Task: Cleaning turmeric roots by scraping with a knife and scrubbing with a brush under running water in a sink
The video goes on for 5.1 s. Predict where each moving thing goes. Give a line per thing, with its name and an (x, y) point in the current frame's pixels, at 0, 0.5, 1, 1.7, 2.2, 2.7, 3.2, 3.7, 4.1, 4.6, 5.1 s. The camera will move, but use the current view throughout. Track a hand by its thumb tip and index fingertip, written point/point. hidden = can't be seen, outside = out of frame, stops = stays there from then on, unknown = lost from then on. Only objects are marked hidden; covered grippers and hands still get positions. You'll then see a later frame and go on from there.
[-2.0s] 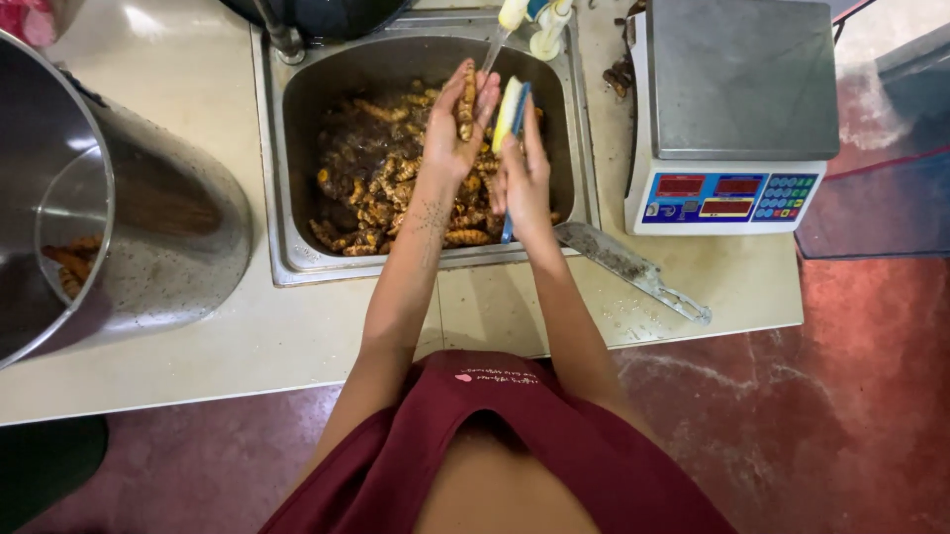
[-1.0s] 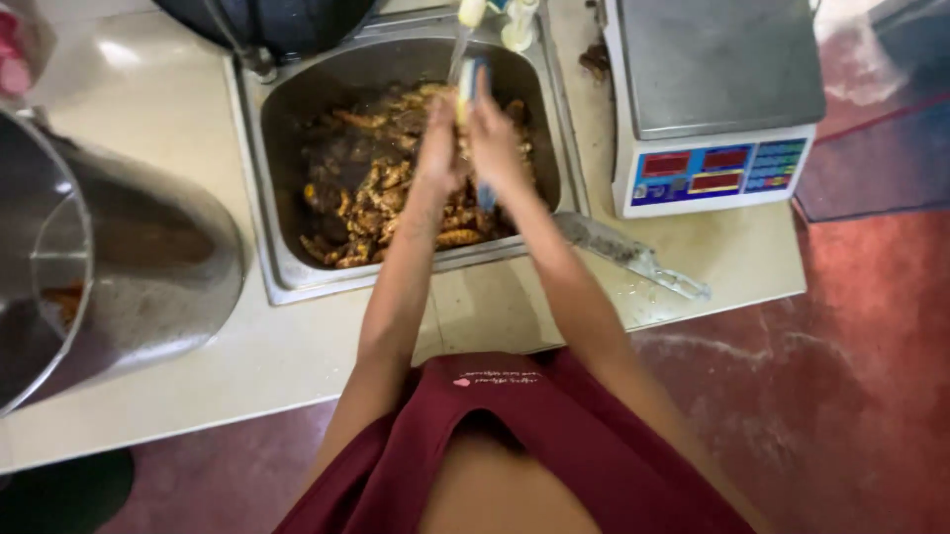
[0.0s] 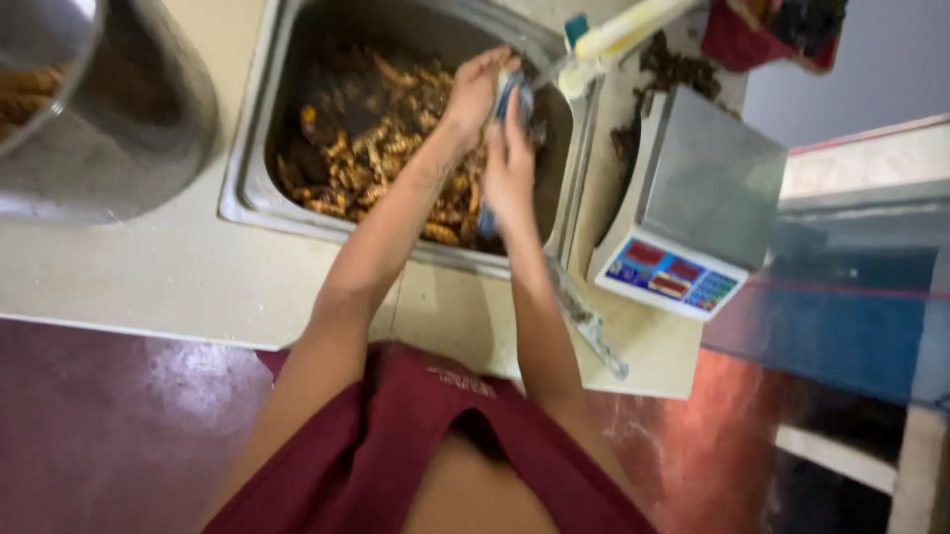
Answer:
blue scrub brush with yellow bristles: (508, 111) (523, 96) (524, 116) (542, 113) (557, 145) (545, 107) (535, 101) (537, 111) (503, 147) (549, 147) (518, 154)
long ridged turmeric root: (502, 82) (492, 103) (495, 122) (505, 154) (509, 117) (502, 153) (501, 145) (499, 138) (502, 92) (500, 125) (533, 107)
left hand: (514, 59)/(515, 49) (490, 98)/(495, 81) (510, 75)/(518, 58) (522, 115)/(532, 115) (482, 68)/(494, 88) (519, 114)/(531, 120) (507, 91)/(522, 82) (514, 124)/(515, 92) (497, 82)/(504, 61) (505, 104)/(512, 74) (535, 103)/(547, 77)
right hand: (495, 126)/(516, 89) (508, 102)/(540, 75) (500, 141)/(544, 88) (527, 121)/(566, 85) (531, 154)/(575, 136) (523, 128)/(565, 94) (517, 128)/(555, 92) (522, 121)/(552, 102) (489, 173)/(510, 139) (535, 175)/(563, 142) (498, 176)/(520, 144)

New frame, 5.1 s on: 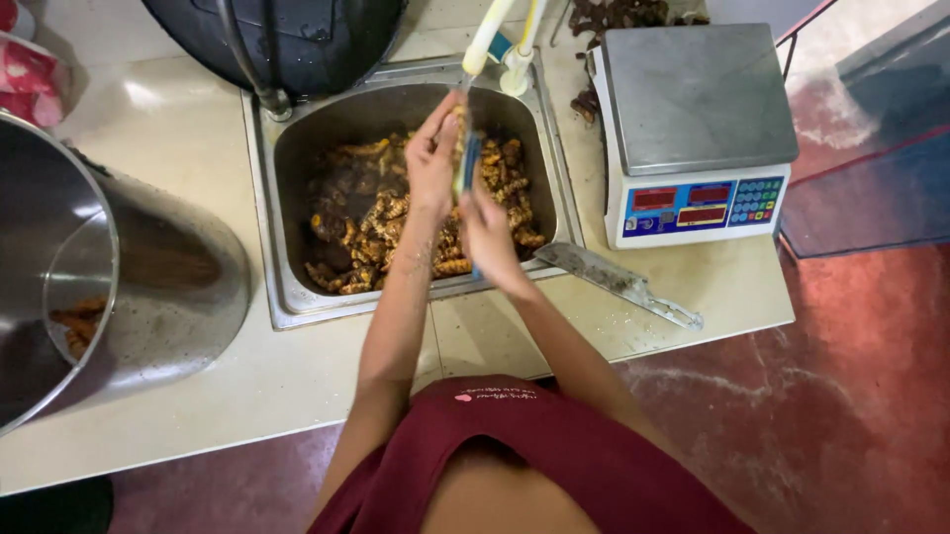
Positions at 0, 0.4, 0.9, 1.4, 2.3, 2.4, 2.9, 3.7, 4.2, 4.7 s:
blue scrub brush with yellow bristles: (468, 171) (480, 149) (474, 139) (467, 122) (508, 125) (505, 126) (496, 148) (463, 122) (467, 122) (515, 173)
long ridged turmeric root: (459, 126) (467, 120) hidden hidden (463, 155) (461, 151) (464, 145) (446, 165) (456, 154) (450, 129)
left hand: (457, 122)/(458, 94) (460, 98)/(464, 71) (465, 122)/(469, 109) (451, 119)/(455, 113) (464, 143)/(463, 113) (462, 135)/(470, 109) (458, 126)/(457, 104) (444, 125)/(457, 116) (461, 116)/(485, 111) (462, 123)/(465, 132)
right hand: (459, 198)/(467, 161) (472, 174)/(487, 136) (459, 166)/(476, 130) (462, 148)/(467, 117) (517, 123)/(503, 111) (510, 128)/(501, 103) (494, 165)/(503, 133) (455, 151)/(469, 113) (470, 162)/(479, 125) (507, 198)/(523, 160)

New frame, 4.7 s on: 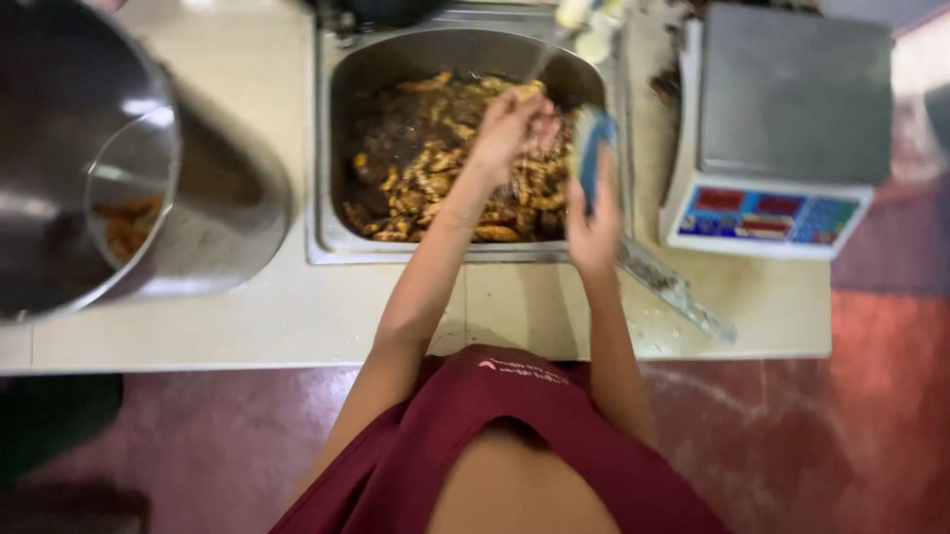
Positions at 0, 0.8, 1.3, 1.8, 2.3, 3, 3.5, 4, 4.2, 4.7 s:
blue scrub brush with yellow bristles: (591, 160) (591, 284) (605, 274) (608, 259) (598, 248) stops
long ridged turmeric root: (527, 101) (432, 119) (145, 200) hidden hidden hidden hidden hidden hidden hidden
pile of turmeric roots: (442, 166) (442, 166) (442, 166) (442, 166) (480, 164) (478, 169) (477, 148) (474, 173) (475, 178) (477, 182)
left hand: (541, 97)/(543, 106) (437, 124)/(435, 117) (128, 202)/(138, 182) unknown
right hand: (576, 185)/(602, 148) (598, 302)/(603, 274) (621, 300)/(633, 255) (601, 270)/(627, 236) (553, 134)/(567, 146) (517, 139)/(540, 134) (494, 132)/(494, 115) (553, 116)/(552, 106) (549, 128)/(575, 117) (527, 172)/(524, 133)

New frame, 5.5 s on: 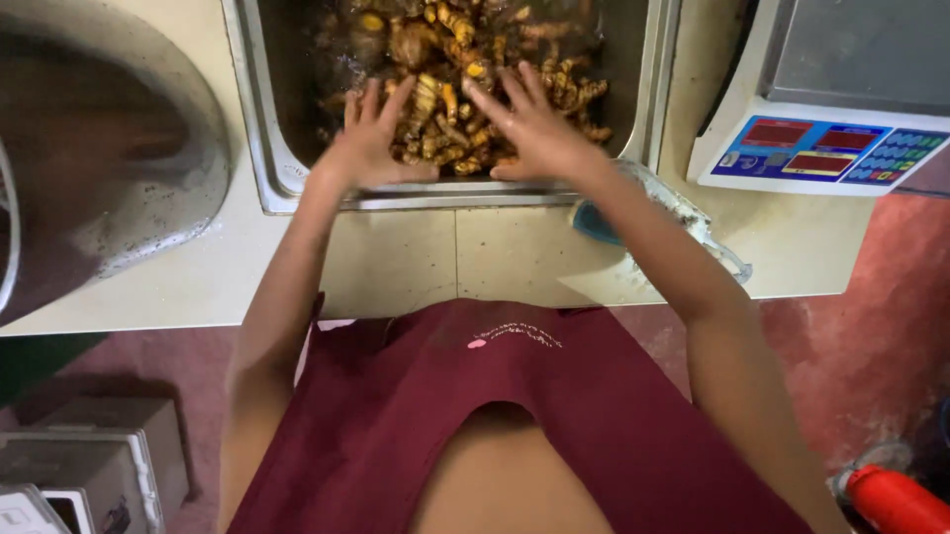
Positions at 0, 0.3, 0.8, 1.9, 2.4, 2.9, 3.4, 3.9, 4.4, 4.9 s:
blue scrub brush with yellow bristles: (597, 224) (597, 224) (597, 224) (576, 111) (564, 35) (539, 51) (557, 24) (598, 26) (560, 65) (568, 66)
small orange turmeric root: hidden hidden hidden hidden (477, 58) (499, 52) (520, 46) (540, 41) (511, 11) hidden
left hand: (443, 167)/(415, 76) (447, 162)/(399, 75) (434, 125)/(391, 49) (464, 110)/(480, 91) (475, 49)/(482, 28) outside outside outside outside outside
right hand: (493, 166)/(464, 82) (482, 154)/(434, 56) (490, 93)/(492, 20) (582, 62)/(565, 29) outside (515, 31)/outside (509, 68)/(502, 50) (563, 3)/outside outside (539, 42)/(523, 28)

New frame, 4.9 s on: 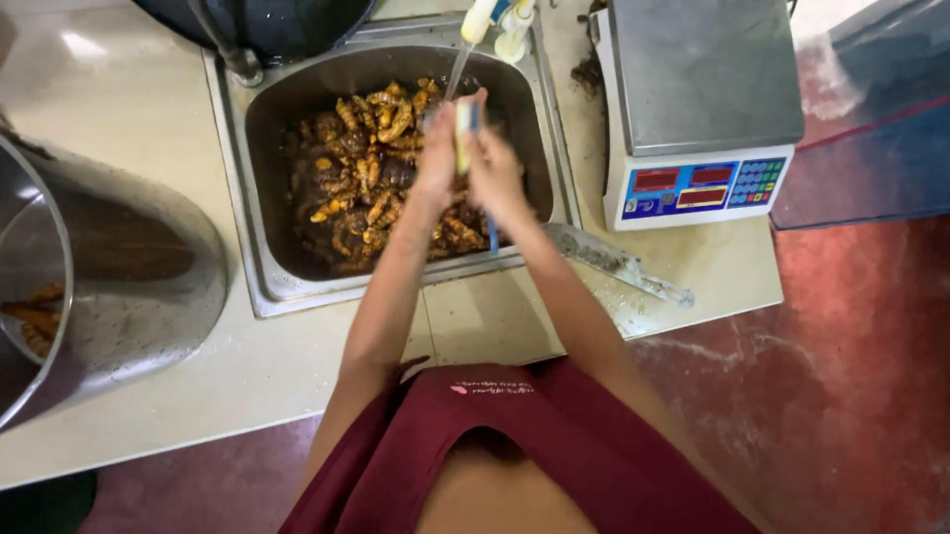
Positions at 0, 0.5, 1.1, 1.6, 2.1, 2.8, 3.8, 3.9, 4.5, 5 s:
blue scrub brush with yellow bristles: (469, 141) (457, 115) (452, 125) (471, 101) (462, 170) (448, 118) (455, 98) (484, 75) (452, 92) (480, 92)
small orange turmeric root: hidden hidden hidden (454, 121) (422, 109) hidden (434, 100) (455, 100) (435, 83) (459, 89)
left hand: (449, 99)/(477, 105) (440, 93)/(454, 76) (436, 93)/(455, 70) (444, 99)/(459, 84) (409, 82)/(447, 73) (420, 80)/(434, 82) (434, 60)/(438, 70) (446, 72)/(450, 79) (429, 58)/(439, 63) (428, 77)/(452, 75)
right hand: (460, 143)/(450, 140) (453, 118)/(455, 97) (451, 128)/(452, 97) (459, 118)/(463, 90) (454, 169)/(464, 123) (443, 128)/(459, 78) (443, 109)/(457, 58) (458, 90)/(480, 42) (449, 105)/(443, 81) (469, 94)/(474, 55)

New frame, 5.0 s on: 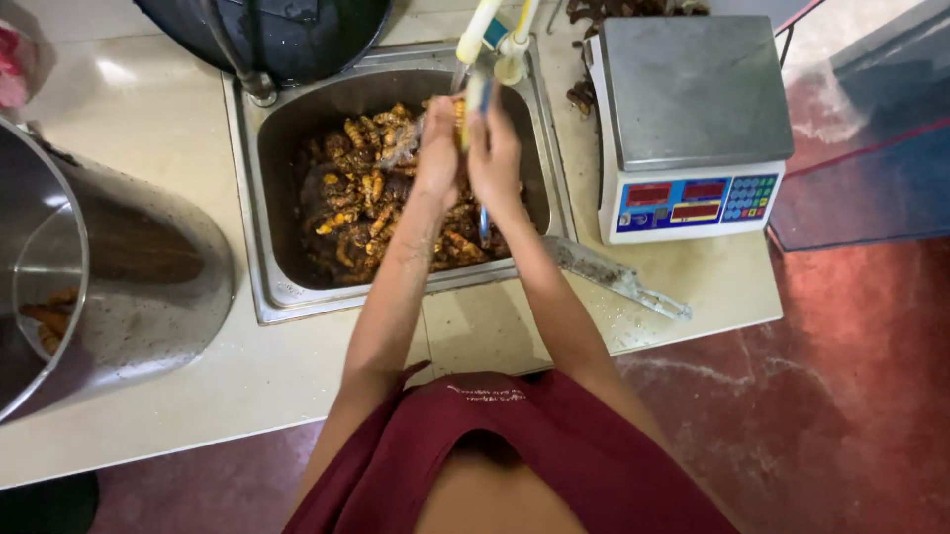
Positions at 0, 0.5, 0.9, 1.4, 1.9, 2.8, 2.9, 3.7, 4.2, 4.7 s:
blue scrub brush with yellow bristles: (478, 116) (500, 164) (485, 113) (463, 167) (498, 131) (497, 144) (494, 145) (517, 129) (478, 136) (482, 113)
small orange turmeric root: (459, 113) (450, 114) (470, 125) (443, 116) (456, 126) (449, 139) (449, 139) (455, 108) (459, 113) hidden
left hand: (430, 102)/(452, 100) (440, 90)/(454, 96) (465, 102)/(458, 111) (435, 100)/(434, 106) (450, 101)/(465, 81) (446, 115)/(458, 99) (445, 116)/(459, 100) (477, 123)/(455, 83) (463, 105)/(473, 115) (453, 123)/(448, 133)
right hand: (467, 117)/(473, 82) (488, 167)/(496, 117) (471, 126)/(489, 80) (456, 184)/(459, 139) (468, 131)/(479, 118) (457, 142)/(469, 131) (456, 144)/(469, 131) (486, 124)/(500, 111) (472, 115)/(484, 87) (480, 100)/(468, 94)

